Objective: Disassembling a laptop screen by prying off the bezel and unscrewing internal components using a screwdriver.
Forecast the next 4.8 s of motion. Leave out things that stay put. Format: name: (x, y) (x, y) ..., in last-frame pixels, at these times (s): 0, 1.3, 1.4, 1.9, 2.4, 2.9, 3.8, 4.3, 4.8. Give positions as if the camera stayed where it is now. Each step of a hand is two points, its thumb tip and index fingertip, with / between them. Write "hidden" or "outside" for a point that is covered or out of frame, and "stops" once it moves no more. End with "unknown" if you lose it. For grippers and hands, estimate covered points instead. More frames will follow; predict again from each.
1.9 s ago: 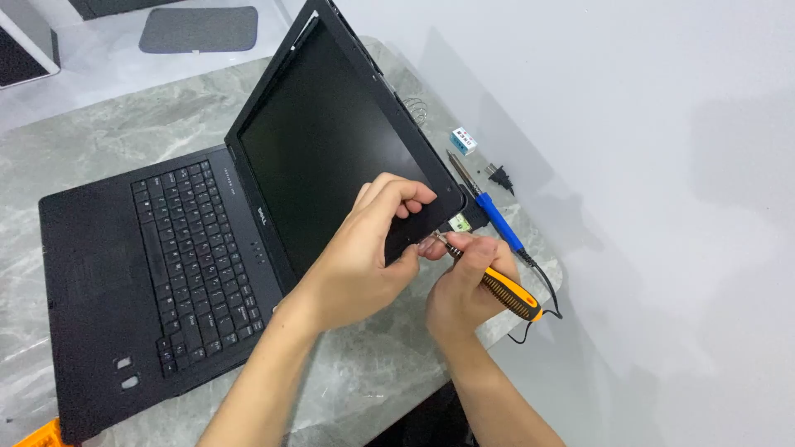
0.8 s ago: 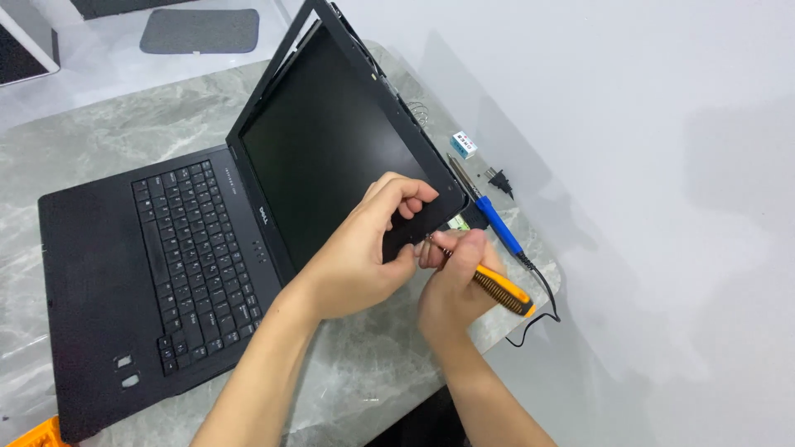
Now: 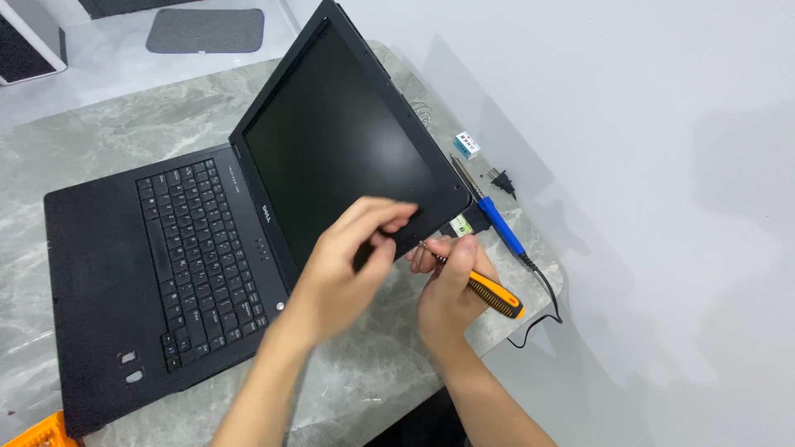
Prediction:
black Dell laptop: (247, 228) (238, 228) (236, 229) (226, 231) (224, 231) (222, 232) (223, 231) (212, 234) (210, 234)
orange and black screwdriver: (479, 284) (499, 284) (501, 280) (485, 279) (479, 284) (471, 281) (490, 277) (460, 294) (465, 286)
left hand: (387, 237)/(415, 214) (383, 263)/(378, 243) (382, 263)/(377, 243) (376, 259)/(373, 238) (375, 258)/(372, 237) (377, 259)/(372, 238) (378, 261)/(373, 240) (372, 258)/(370, 241) (370, 260)/(365, 242)
right hand: (469, 239)/(427, 251) (504, 243)/(449, 238) (508, 238)/(451, 231) (481, 226)/(435, 225) (475, 225)/(434, 224) (466, 231)/(418, 238) (491, 229)/(439, 228) (452, 229)/(419, 236) (460, 235)/(410, 243)

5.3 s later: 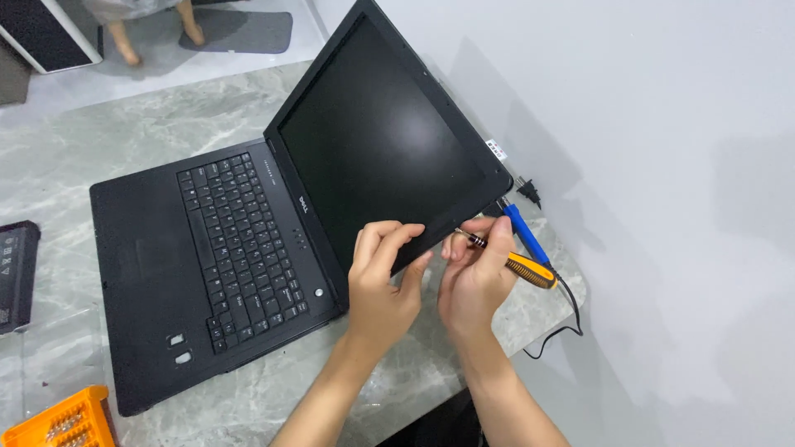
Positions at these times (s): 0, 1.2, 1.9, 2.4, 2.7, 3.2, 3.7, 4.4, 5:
orange and black screwdriver: (514, 262) (513, 266) (355, 215) (371, 200) (378, 194) (367, 201) (378, 194) (380, 198) (374, 212)
left hand: (425, 247)/(421, 230) (425, 263)/(425, 236) (341, 199)/(359, 198) (391, 209)/(391, 203) (398, 224)/(393, 202) (389, 218)/(393, 218) (389, 210)/(400, 225) (383, 214)/(410, 230) (379, 217)/(396, 234)
right hand: (509, 221)/(465, 228) (481, 243)/(456, 266) (443, 239)/(454, 207) (443, 238)/(437, 211) (445, 238)/(436, 212) (447, 236)/(434, 214) (444, 236)/(428, 218) (443, 235)/(424, 219) (443, 235)/(431, 216)

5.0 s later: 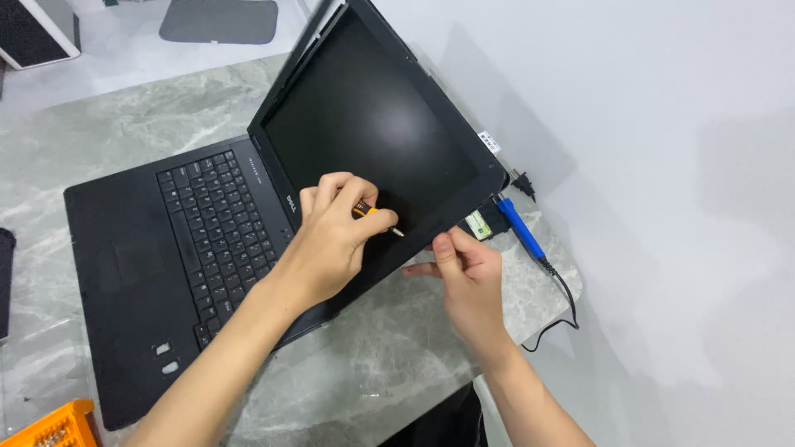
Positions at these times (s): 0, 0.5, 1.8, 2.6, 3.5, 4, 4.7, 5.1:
black Dell laptop: (268, 215) (260, 215) (260, 219) (262, 219) (275, 210) (285, 200) (325, 221) (321, 238)
orange and black screwdriver: (364, 210) (324, 233) (318, 241) (320, 241) (144, 204) (74, 218) (112, 303) (105, 397)
left hand: (369, 216)/(387, 233) (332, 247)/(350, 258) (321, 256)/(345, 269) (324, 251)/(340, 271) (206, 200)/(177, 190) (151, 184)/(112, 196) (211, 278)/(156, 312) (226, 356)/(162, 397)
right hand: (436, 233)/(424, 213) (433, 244)/(488, 210) (408, 259)/(405, 253) (412, 253)/(409, 244) (408, 219)/(417, 225) (429, 206)/(422, 205) (403, 247)/(427, 203) (406, 249)/(434, 194)

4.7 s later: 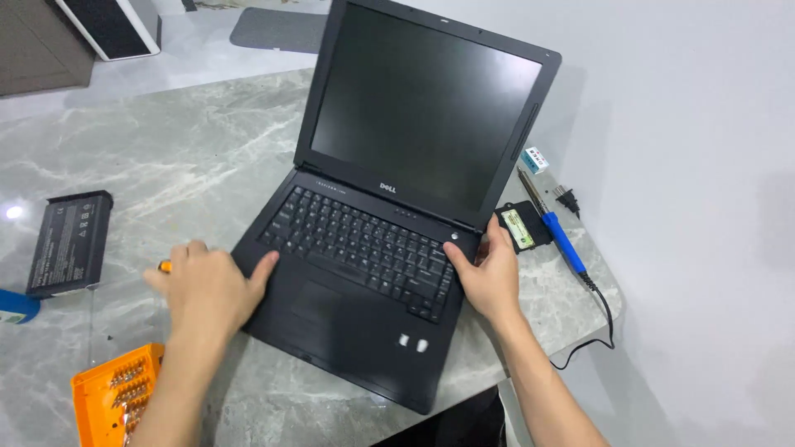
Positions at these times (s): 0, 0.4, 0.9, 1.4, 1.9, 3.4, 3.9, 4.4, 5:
black Dell laptop: (379, 214) (376, 227) (353, 217) stops
orange and black screwdriver: (193, 264) (181, 342) (282, 274) (373, 213) (403, 161) (416, 170) (411, 173) (415, 170) (407, 176)
left hand: (274, 254)/(223, 278) (281, 324)/(223, 352) (417, 237)/(378, 207) (398, 207)/(411, 199) (422, 181)/(423, 183) (439, 183)/(437, 187) (435, 182)/(436, 191) (441, 181)/(437, 188) (435, 184)/(432, 186)
right hand: (448, 245)/(474, 207) (452, 247)/(482, 199) (431, 237)/(462, 194) (471, 172)/(456, 155) (469, 178)/(462, 159) (468, 178)/(462, 159) (468, 176)/(463, 159) (463, 178)/(465, 153) (445, 169)/(467, 151)

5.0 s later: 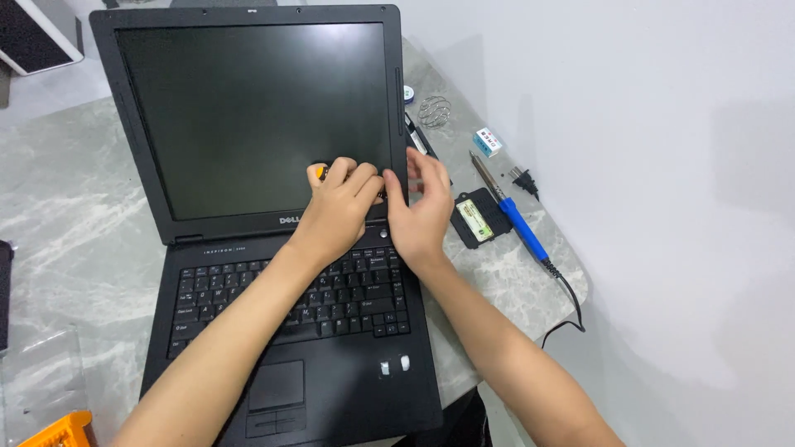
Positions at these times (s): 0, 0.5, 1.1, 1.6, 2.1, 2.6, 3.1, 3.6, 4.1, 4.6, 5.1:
right hand: (386, 172)/(408, 148) (385, 149)/(407, 141) (395, 153)/(412, 158) (395, 159)/(409, 146) (388, 90)/(403, 86) (398, 153)/(405, 151) (397, 154)/(409, 161) (399, 164)/(412, 159) (403, 157)/(413, 159) (397, 170)/(412, 172) (389, 187)/(410, 184)

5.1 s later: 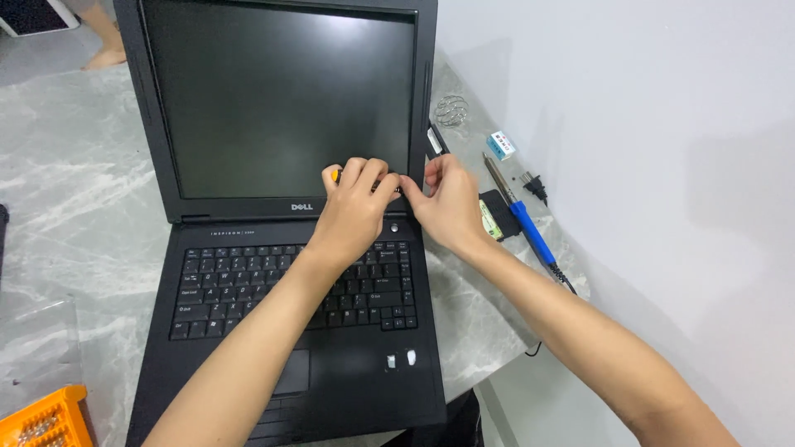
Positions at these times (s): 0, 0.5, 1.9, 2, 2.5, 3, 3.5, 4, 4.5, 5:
black Dell laptop: (294, 225) (297, 222) (297, 224) (297, 224) (297, 224) (303, 226) (311, 221) (305, 202) stops
orange and black screwdriver: (366, 183) (367, 183) (369, 182) (392, 187) (425, 216) (449, 224) (455, 245) (422, 279) (446, 281) (452, 252)
left hand: (395, 190)/(393, 188) (392, 189)/(394, 188) (397, 191)/(395, 185) (413, 195)/(410, 179) (434, 226)/(430, 212) (351, 436)/(279, 353) (281, 427)/(243, 330) (165, 340)/(146, 264) (247, 309)/(248, 273) (397, 273)/(393, 245)
right hand: (403, 180)/(425, 178) (408, 177)/(425, 180) (435, 191)/(430, 193) (420, 212)/(417, 192) (440, 198)/(425, 201) (419, 212)/(409, 205) (423, 240)/(416, 237) (391, 270)/(410, 285) (433, 273)/(423, 306) (436, 244)/(430, 273)

